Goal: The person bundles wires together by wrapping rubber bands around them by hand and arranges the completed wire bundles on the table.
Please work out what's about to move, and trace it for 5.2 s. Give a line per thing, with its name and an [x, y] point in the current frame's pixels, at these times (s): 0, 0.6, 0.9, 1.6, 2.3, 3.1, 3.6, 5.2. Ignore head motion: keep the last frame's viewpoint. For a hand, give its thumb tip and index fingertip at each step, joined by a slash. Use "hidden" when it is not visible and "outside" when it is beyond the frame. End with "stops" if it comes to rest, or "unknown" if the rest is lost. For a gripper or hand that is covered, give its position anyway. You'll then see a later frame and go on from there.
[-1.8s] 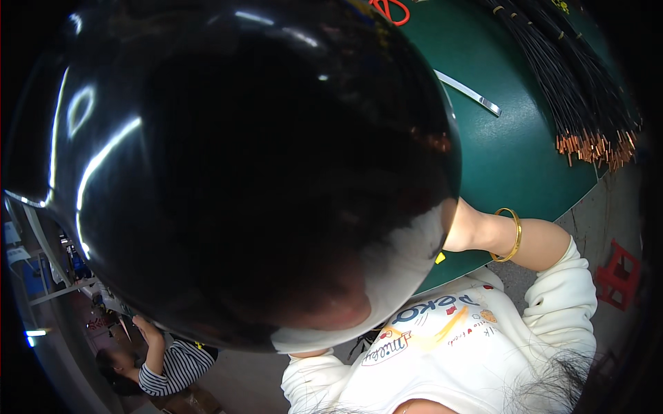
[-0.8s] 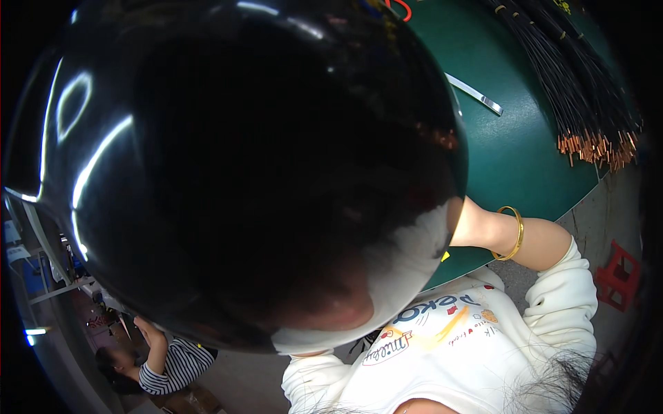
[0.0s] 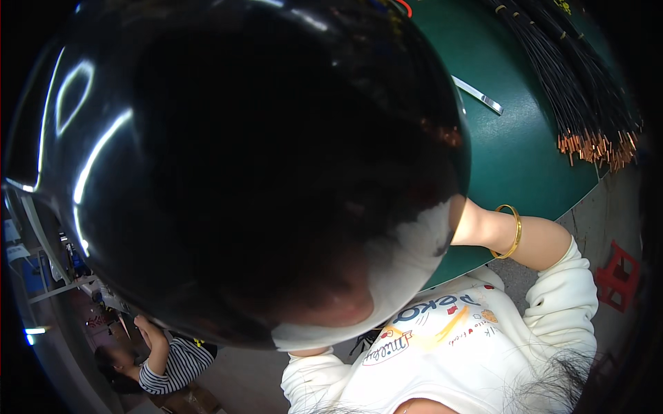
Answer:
black wire bundle with yellow connectors: [373, 334] [376, 330] [376, 330] [373, 336] [389, 318] [380, 329] [379, 328] [397, 294]
left hand: [356, 230]/[346, 217] [352, 232]/[348, 222] [354, 233]/[347, 219] [361, 230]/[353, 213] [352, 229]/[341, 209] [363, 236]/[356, 215] [351, 231]/[344, 216] [346, 252]/[353, 238]
right hand: [370, 206]/[358, 204] [383, 224]/[363, 202] [377, 229]/[366, 207] [361, 220]/[351, 206] [386, 206]/[372, 209] [380, 221]/[365, 206] [376, 221]/[360, 207] [379, 232]/[368, 228]

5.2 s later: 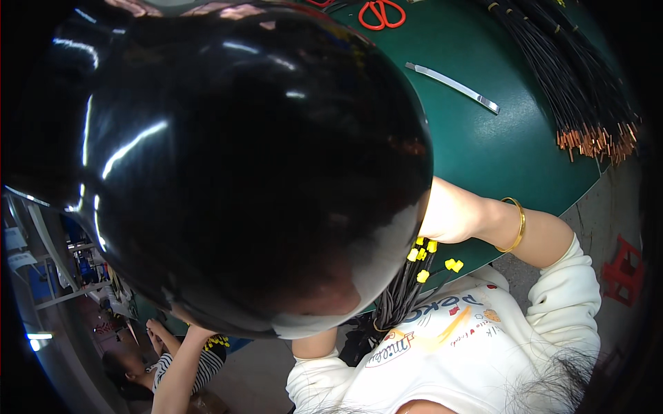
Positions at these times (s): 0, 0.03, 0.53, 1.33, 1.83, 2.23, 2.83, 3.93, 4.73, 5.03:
black wire bundle with yellow connectors: [399, 297] [401, 296] [403, 303] [412, 288] [404, 292] [402, 295] [408, 299] [407, 293] [411, 297] [409, 300]
left hand: [348, 256]/[355, 242] [349, 257]/[355, 243] [362, 245]/[346, 242] [359, 237]/[359, 226] [365, 243]/[363, 228] [371, 246]/[369, 234] [347, 239]/[354, 229] [363, 239]/[367, 237] [378, 249]/[385, 247] [377, 244]/[380, 237]
right hand: [378, 236]/[368, 233] [379, 237]/[368, 234] [377, 229]/[360, 211] [384, 204]/[380, 195] [380, 214]/[377, 203] [380, 219]/[377, 207] [384, 210]/[381, 201] [388, 200]/[389, 193] [382, 227]/[384, 218] [379, 231]/[382, 220]

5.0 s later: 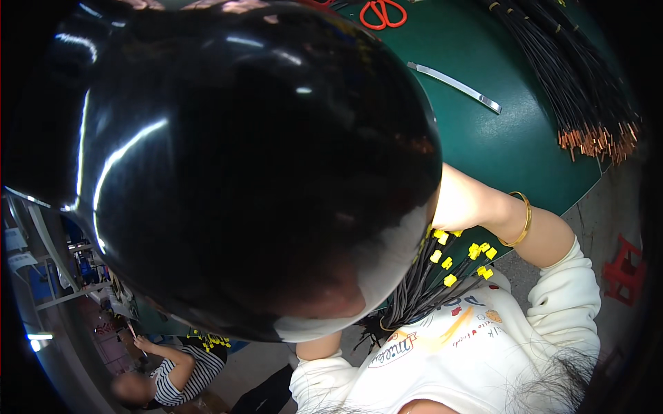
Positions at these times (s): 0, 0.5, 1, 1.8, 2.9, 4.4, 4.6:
black wire bundle with yellow connectors: [412, 295] [420, 295] [416, 292] [323, 319] [304, 274] [349, 285] [347, 284]
left hand: [381, 240]/[384, 233] [376, 239]/[378, 241] [355, 235]/[376, 272] [316, 338]/[299, 329] [322, 282]/[284, 251] [368, 274]/[353, 263] [368, 271]/[353, 260]
right hand: [384, 225]/[387, 215] [378, 207]/[375, 203] [389, 221]/[371, 209] [400, 261]/[344, 214] [359, 243]/[331, 216] [371, 251]/[362, 236] [368, 241]/[367, 227]

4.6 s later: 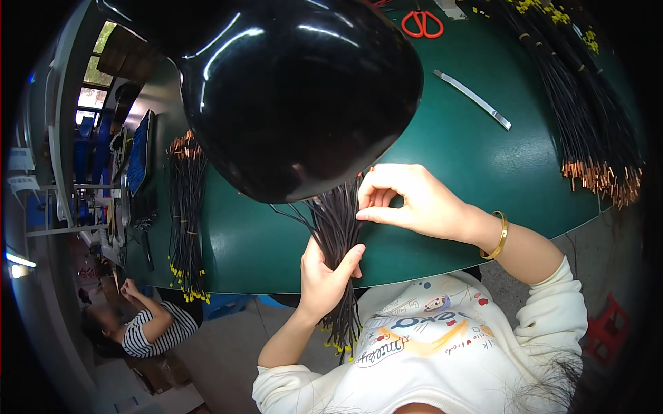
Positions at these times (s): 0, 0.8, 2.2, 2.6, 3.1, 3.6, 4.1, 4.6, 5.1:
black wire bundle with yellow connectors: [338, 254] [306, 261] [345, 298] [349, 281] [353, 264] [353, 266] [356, 260] [361, 242] [356, 263]
left hand: [359, 247]/[347, 235] [305, 237]/[315, 229] [355, 200]/[351, 182] [372, 201]/[370, 183] [372, 207]/[371, 185] unknown
right hand: [365, 215]/[368, 202] [366, 202]/[362, 200] [393, 148]/[418, 94] [379, 170]/[389, 155] [377, 183]/[392, 170] [377, 188]/[391, 176] [377, 189]/[388, 177] [406, 116]/[411, 114] [479, 44]/[466, 48]

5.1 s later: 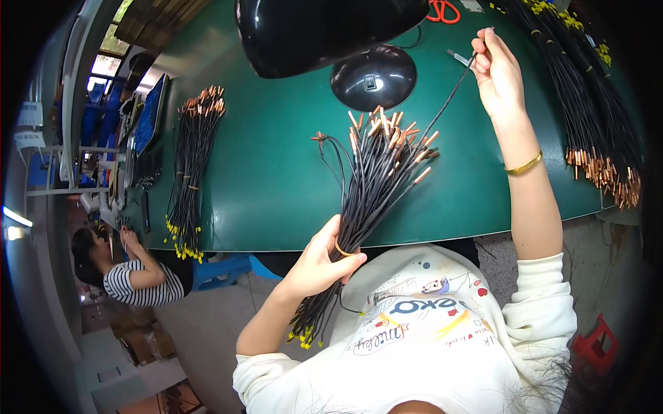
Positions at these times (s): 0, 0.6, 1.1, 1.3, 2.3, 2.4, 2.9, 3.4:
black wire bundle with yellow connectors: [355, 230] [344, 263] [220, 191] [267, 191] stops
single black wire with copper tip: [440, 112] [466, 128] [526, 139] [469, 152] [149, 282] [152, 274] [159, 263] [175, 245]
left hand: [366, 259]/[365, 224] [342, 294]/[336, 265] [234, 205]/[222, 184] [290, 173]/[277, 140] [155, 289]/[157, 284] [158, 281]/[159, 278] [169, 267]/[158, 267] [180, 256]/[177, 251]
right hand: [488, 30]/[477, 33] [528, 40]/[521, 40] [518, 32]/[511, 26] [448, 43]/[439, 46] [362, 262]/[318, 246] [359, 261]/[314, 248] [342, 260]/[311, 250] [343, 261]/[321, 253]

